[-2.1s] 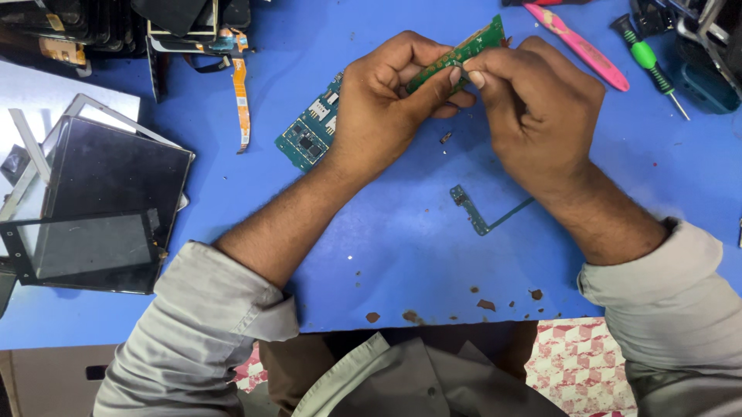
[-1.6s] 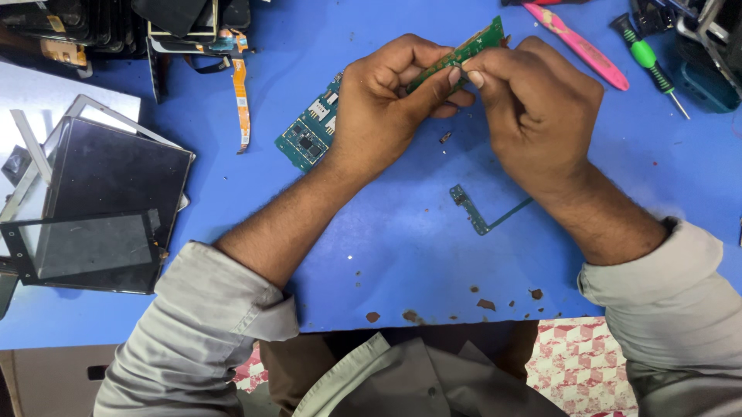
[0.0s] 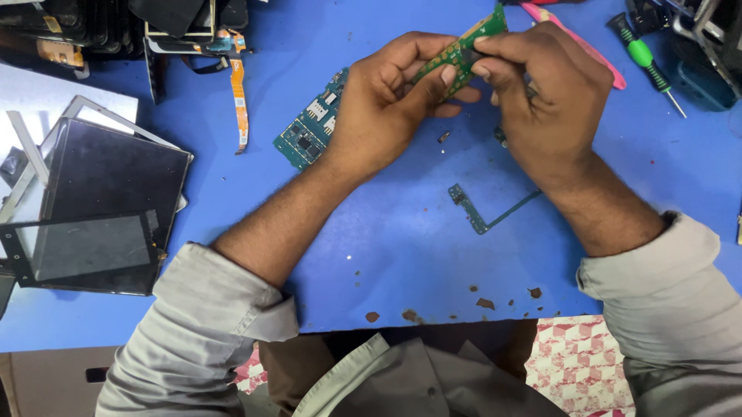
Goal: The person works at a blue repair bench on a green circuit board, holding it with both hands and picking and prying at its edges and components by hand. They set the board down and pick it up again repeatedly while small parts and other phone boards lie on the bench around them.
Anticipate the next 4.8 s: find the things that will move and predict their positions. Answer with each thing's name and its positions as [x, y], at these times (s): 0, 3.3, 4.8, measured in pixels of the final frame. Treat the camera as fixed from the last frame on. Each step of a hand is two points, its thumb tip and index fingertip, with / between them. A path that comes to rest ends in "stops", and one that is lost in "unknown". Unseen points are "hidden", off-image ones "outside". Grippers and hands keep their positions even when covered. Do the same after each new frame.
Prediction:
left hand: [446, 72]/[461, 45] outside/[358, 6] [430, 58]/[432, 53]
right hand: [483, 57]/[489, 48] [668, 24]/[656, 43] [527, 81]/[518, 66]

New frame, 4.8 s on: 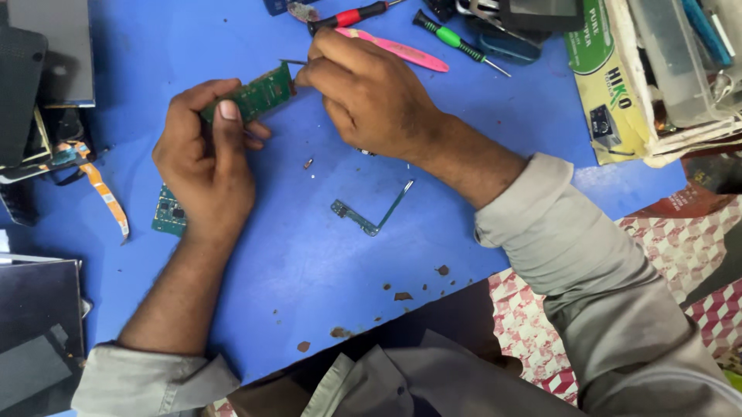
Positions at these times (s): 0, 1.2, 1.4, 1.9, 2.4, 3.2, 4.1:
green circuit board: [250, 96] [261, 95] [265, 100] [278, 99] [282, 100] [273, 107] [273, 106]
left hand: [228, 100]/[234, 93] [259, 109]/[226, 82] [268, 113]/[235, 85] [290, 124]/[249, 92] [286, 123]/[252, 94] [275, 129]/[254, 102] [276, 122]/[261, 105]
right hand: [330, 88]/[310, 80] [329, 79]/[321, 76] [334, 78]/[329, 79] [337, 79]/[333, 81] [333, 81]/[332, 84] [320, 84]/[322, 89] [310, 81]/[316, 89]

